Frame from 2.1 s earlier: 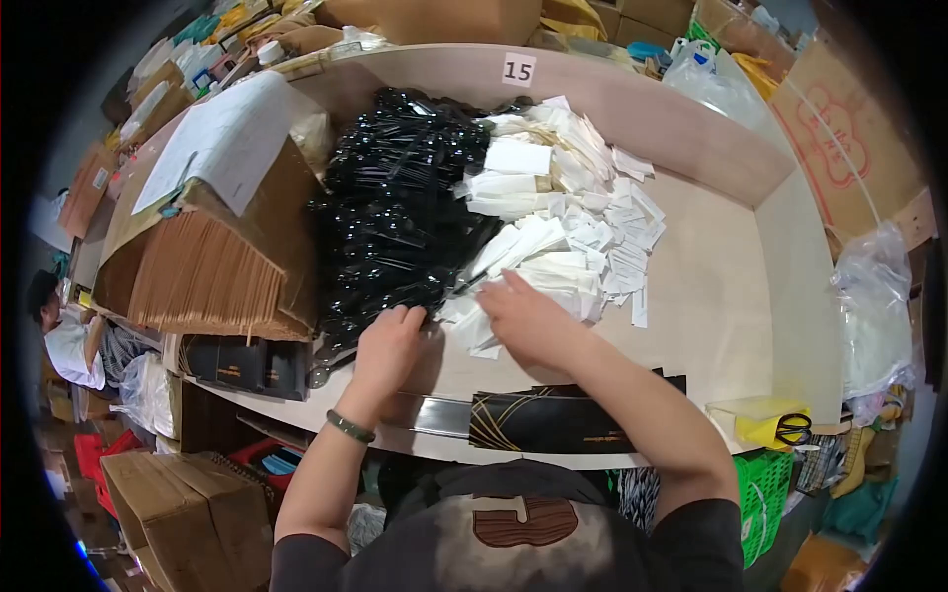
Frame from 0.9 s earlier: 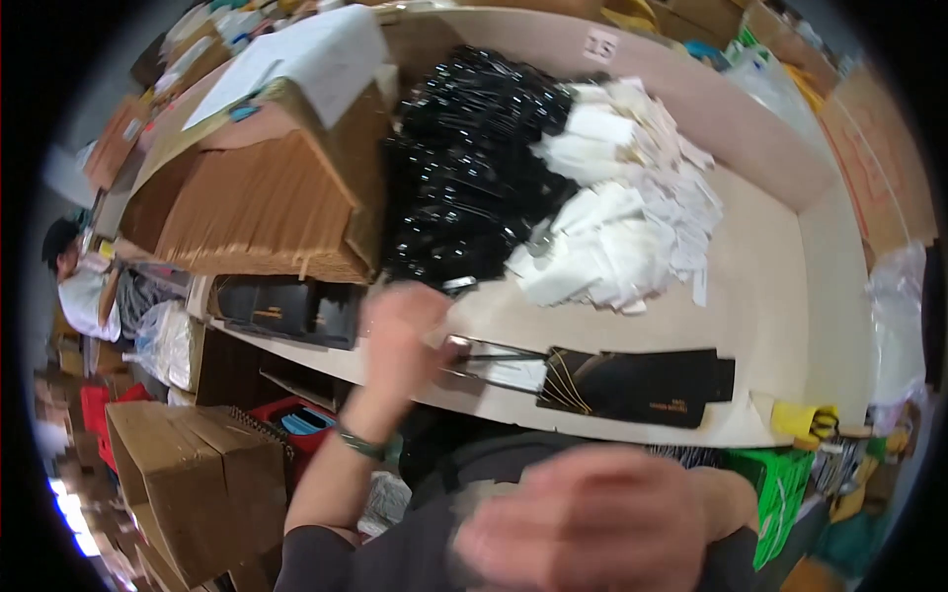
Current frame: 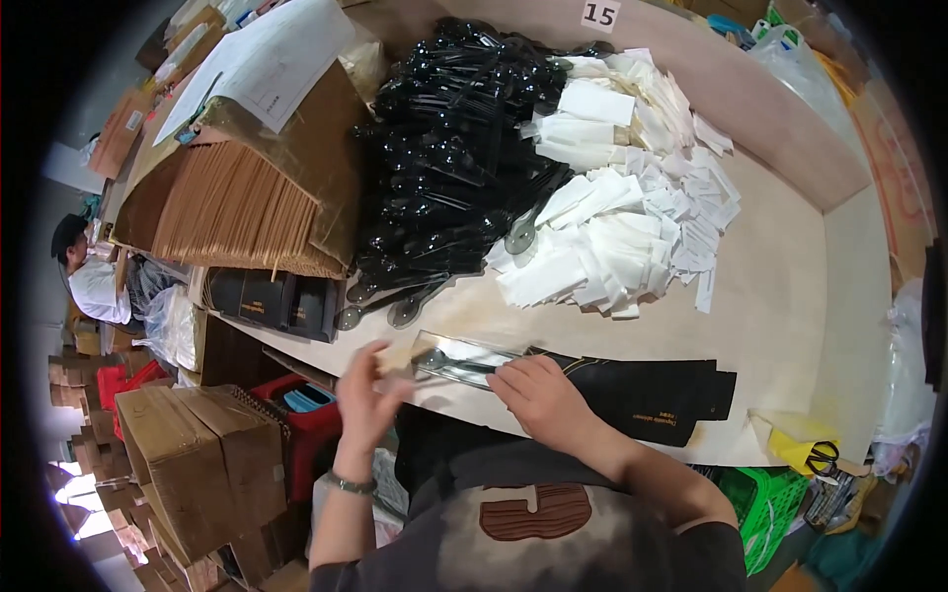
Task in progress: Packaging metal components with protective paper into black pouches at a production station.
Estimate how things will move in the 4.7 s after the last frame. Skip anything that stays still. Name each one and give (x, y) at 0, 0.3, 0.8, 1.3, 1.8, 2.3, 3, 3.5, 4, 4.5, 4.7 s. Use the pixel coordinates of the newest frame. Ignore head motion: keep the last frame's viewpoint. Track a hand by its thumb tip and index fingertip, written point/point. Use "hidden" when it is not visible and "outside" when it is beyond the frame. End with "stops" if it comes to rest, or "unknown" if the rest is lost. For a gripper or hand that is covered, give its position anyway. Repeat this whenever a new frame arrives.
metal loading scoop: (462, 363) (462, 363) (462, 363) (462, 363) (490, 387) (522, 348) (519, 365) (503, 384) (505, 366) stops
black pouch with gold lines: (619, 400) (619, 400) (619, 400) (630, 403) (636, 408) (794, 298) stops
black pouch with gold lines: hidden hidden hidden hidden hidden (593, 385) (663, 394) (652, 398) (650, 387) stops
dark plastic spoon: (452, 364) (452, 364) (452, 364) (508, 393) hidden hidden hidden hidden hidden hidden hidden
white napkin with small packet: (471, 355) (471, 355) (471, 355) (516, 367) hidden hidden hidden hidden hidden hidden hidden
white napkin with small packet: hidden hidden hidden hidden hidden hidden hidden hidden hidden (553, 268) (542, 302)
wooden chopsticks: (400, 357) (435, 342) (467, 308) (494, 355) hidden hidden hidden hidden hidden hidden hidden
left hand: (396, 376)/(386, 347) (438, 356)/(434, 349) (404, 345)/(408, 340) (483, 364)/(468, 337) (479, 401)/(471, 336) (489, 431)/(474, 393) (475, 414)/(473, 358) (449, 413)/(480, 361) (407, 305)/(406, 279) (517, 227)/(509, 203) (512, 223)/(495, 212)
right hand: (511, 399)/(494, 378) (517, 394)/(505, 378) (534, 412)/(524, 379) (536, 413)/(533, 380) (535, 419)/(527, 397) (609, 403)/(625, 356) (564, 386)/(576, 382) (552, 380)/(563, 383) (708, 304)/(718, 307) (579, 302)/(576, 289) (554, 336)/(557, 327)

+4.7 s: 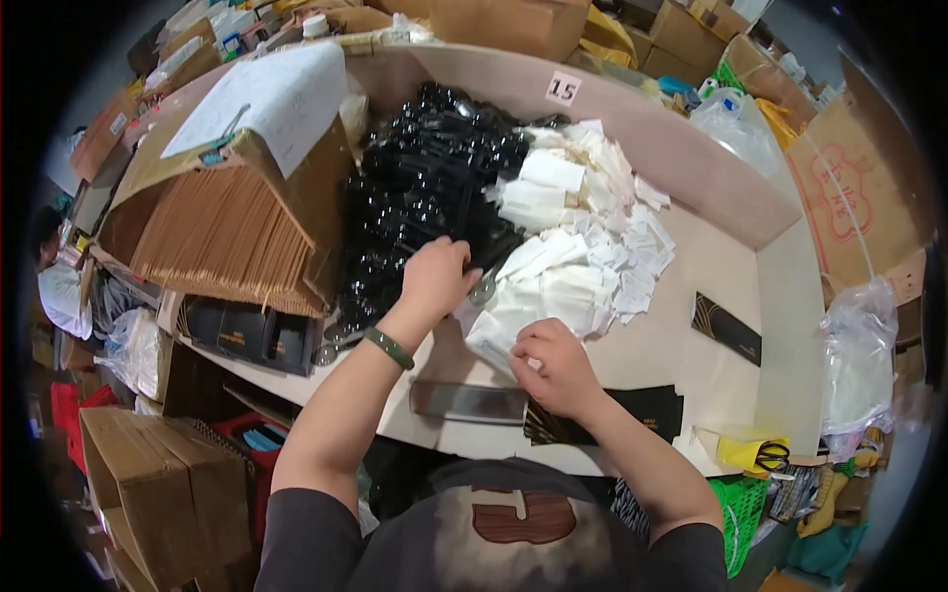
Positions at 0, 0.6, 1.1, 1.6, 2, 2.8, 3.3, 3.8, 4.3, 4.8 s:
metal loading scoop: (468, 401) (468, 401) (468, 401) (468, 401) (468, 401) (499, 370) (504, 392) (498, 408) (476, 398) (476, 398)
black pouch with gold lines: (600, 417) (600, 417) (600, 417) (600, 417) (597, 422) (707, 363) (721, 347) stops
black pouch with gold lines: hidden hidden hidden hidden hidden (602, 419) (638, 420) (613, 413) stops
dark plastic spoon: (477, 293) (436, 385) (458, 404) (458, 404) (458, 404) hidden hidden hidden hidden hidden
white napkin with small packet: (501, 343) (474, 395) (474, 395) (474, 395) (474, 395) hidden hidden hidden hidden hidden
wooden chopsticks: hidden hidden (248, 246) (234, 235) (462, 395) hidden hidden hidden hidden hidden
left hand: (475, 274)/(461, 264) (423, 397)/(428, 382) (272, 265)/(265, 261) (260, 301)/(270, 296) (419, 394)/(414, 387) (467, 437)/(452, 410) (456, 438)/(448, 399) (491, 407)/(512, 357) (513, 352)/(530, 314) (439, 281)/(441, 273)
right hand: (513, 370)/(516, 363) (519, 423)/(523, 393) (504, 427)/(487, 408) (522, 426)/(508, 406) (515, 439)/(505, 408) (609, 397)/(624, 383) (532, 412)/(548, 418) (607, 272)/(609, 265) (621, 334)/(628, 307) (641, 361)/(641, 344)

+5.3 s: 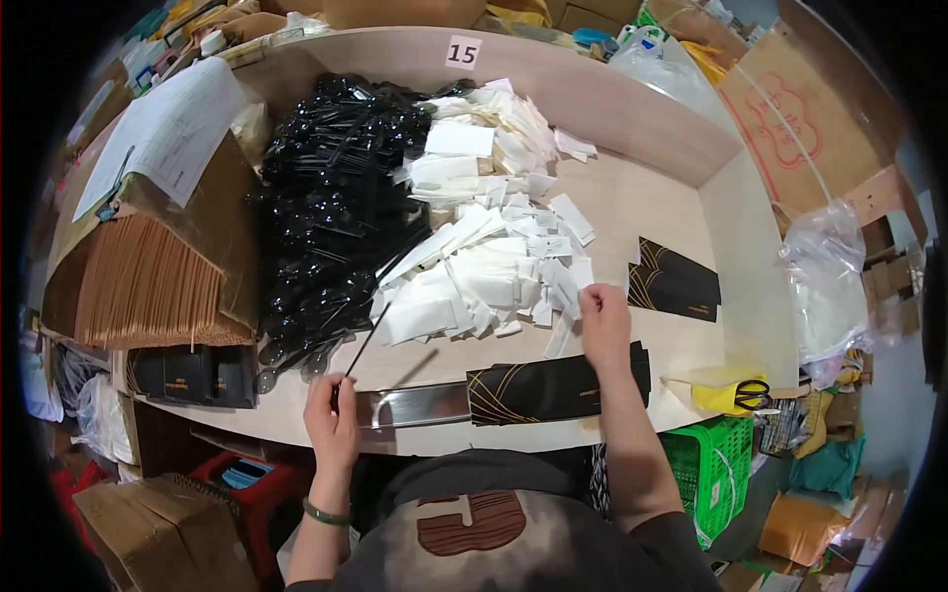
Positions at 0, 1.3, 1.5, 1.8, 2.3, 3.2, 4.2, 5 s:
metal loading scoop: (415, 406) (415, 406) (415, 406) (415, 406) (415, 406) (415, 406) (415, 406) (524, 386)
black pouch with gold lines: (545, 392) (545, 392) (545, 392) (545, 392) (545, 392) (545, 392) (554, 394) (675, 305)
dark plastic spoon: (360, 352) (402, 395) (408, 402) (408, 402) (408, 402) (408, 402) (427, 408) hidden
wooden chopsticks: hidden hidden hidden hidden (170, 292) (276, 326) (407, 388) hidden
left hand: (345, 382)/(348, 383) (392, 401)/(392, 387) (222, 315)/(209, 313) (168, 288)/(166, 282) (176, 305)/(168, 319) (268, 406)/(272, 389) (390, 394)/(374, 384) (487, 457)/(485, 427)
right hand: (577, 300)/(578, 300) (459, 419)/(441, 404) (461, 427)/(443, 406) (477, 425)/(456, 404) (489, 417)/(468, 404) (478, 418)/(454, 401) (469, 431)/(457, 399) (529, 421)/(529, 389)

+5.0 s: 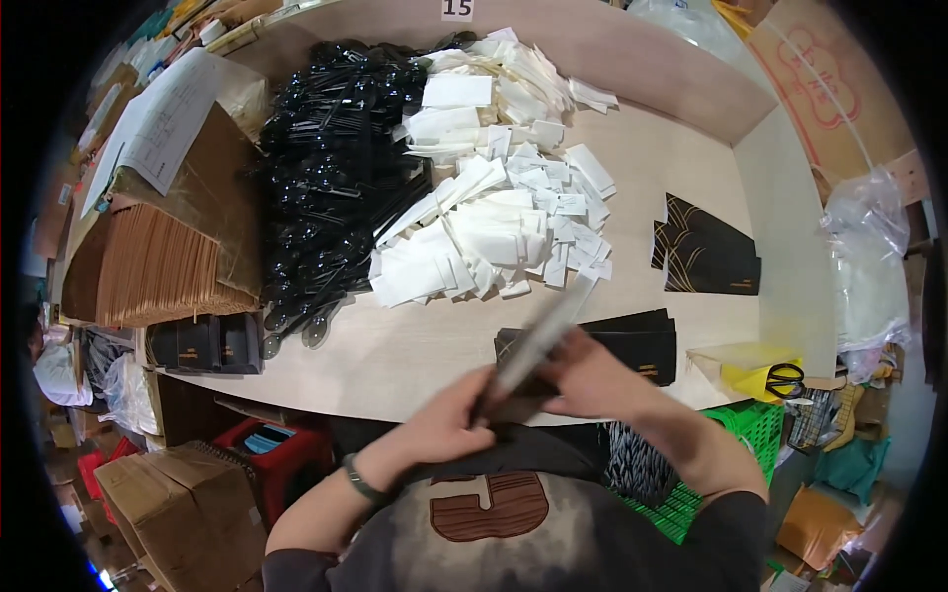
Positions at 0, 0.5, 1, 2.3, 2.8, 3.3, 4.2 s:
metal loading scoop: (530, 352) (455, 376) (386, 384) stops
black pouch with gold lines: (622, 357) (606, 357) (543, 371) stops
dark plastic spoon: hidden hidden hidden (361, 340) (426, 352) (400, 361) (415, 361)
white napkin with small packet: hidden hidden hidden (433, 361) (446, 375) (430, 385) (430, 385)
left hand: (488, 428)/(488, 395) (403, 428)/(399, 379) (372, 376)/(358, 342) (343, 367)/(339, 358) (408, 368)/(404, 358) (388, 380)/(378, 371) (197, 260)/(194, 256)
right hand: (539, 390)/(540, 355) (508, 368)/(524, 368) (577, 307)/(575, 292) (455, 373)/(467, 362) (449, 358)/(464, 347) (483, 317)/(487, 313) (475, 392)/(455, 372)

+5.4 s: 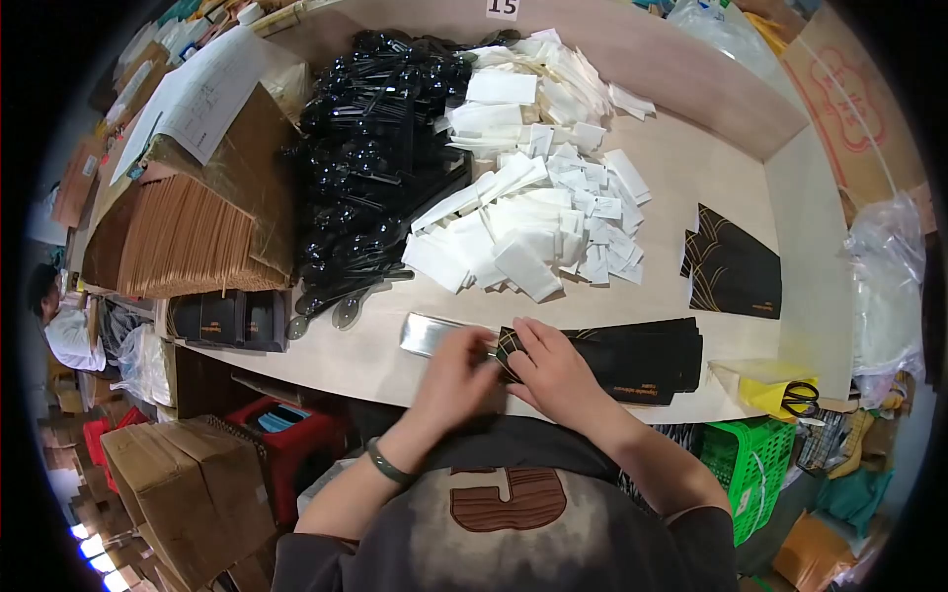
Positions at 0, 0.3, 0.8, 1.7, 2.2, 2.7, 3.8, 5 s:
metal loading scoop: (441, 337) (481, 365) (587, 369) (451, 362) (451, 362) (451, 362) (451, 362) (483, 366)
black pouch with gold lines: (600, 366) (620, 359) (736, 298) stops
black pouch with gold lines: hidden hidden (585, 355) (585, 355) (585, 355) (585, 355) (585, 355) (622, 332)
dark plastic spoon: hidden hidden hidden hidden (367, 293) (363, 291) (451, 363) hidden
white napkin with small packet: hidden hidden hidden (530, 271) (524, 270) (462, 362) (465, 352) hidden
left hand: (494, 371)/(484, 335) (471, 383)/(459, 342) (513, 421)/(522, 390) (396, 346)/(389, 309) (359, 305)/(354, 291) (356, 308)/(350, 302) (196, 247)/(195, 242) (471, 384)/(454, 347)
right hand: (517, 387)/(517, 360) (515, 383)/(511, 370) (543, 383)/(563, 360) (613, 282)/(628, 273) (533, 297)/(535, 292) (495, 371)/(489, 345) (516, 396)/(494, 372) (530, 369)/(527, 361)

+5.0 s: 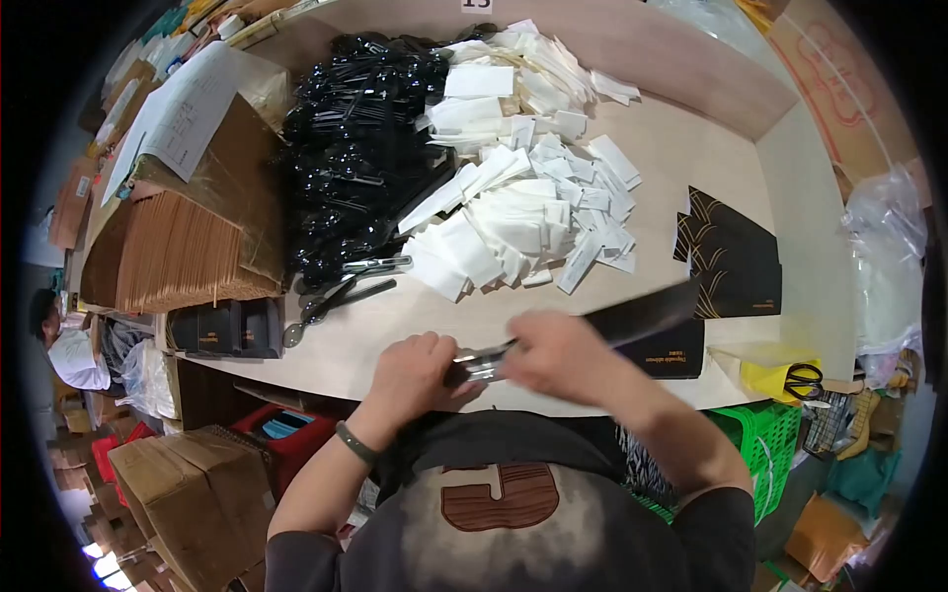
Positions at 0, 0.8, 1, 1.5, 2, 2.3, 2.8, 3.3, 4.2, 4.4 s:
metal loading scoop: (477, 364) (471, 349) (461, 382) (443, 349) stops
black pouch with gold lines: (615, 324) (735, 291) stops
black pouch with gold lines: hidden (630, 353) (620, 351) (601, 359) stops
dark plastic spoon: hidden (350, 298) (350, 298) (361, 300) (388, 304) (380, 303) (400, 308) (420, 313) (448, 354) (448, 354)
white napkin with small packet: hidden hidden hidden hidden (491, 261) (487, 265) (485, 286) (453, 352) (474, 341) (474, 341)
wooden chopsticks: hidden hidden hidden hidden hidden hidden hidden hidden (226, 250) (179, 237)
left hand: (467, 382)/(447, 346) (421, 368)/(410, 373) (423, 382)/(404, 375) (332, 332)/(331, 314) (362, 321)/(358, 311) (356, 323)/(354, 315) (439, 285)/(440, 287) (410, 339)/(399, 333) (240, 265)/(238, 263) (199, 277)/(206, 267)
right hand: (524, 365)/(521, 357) (526, 347)/(545, 352) (513, 360)/(526, 364) (566, 280)/(564, 268) (485, 284)/(490, 277) (507, 272)/(507, 264) (539, 288)/(538, 276) (460, 353)/(461, 344) (508, 394)/(493, 367) (513, 383)/(491, 359)

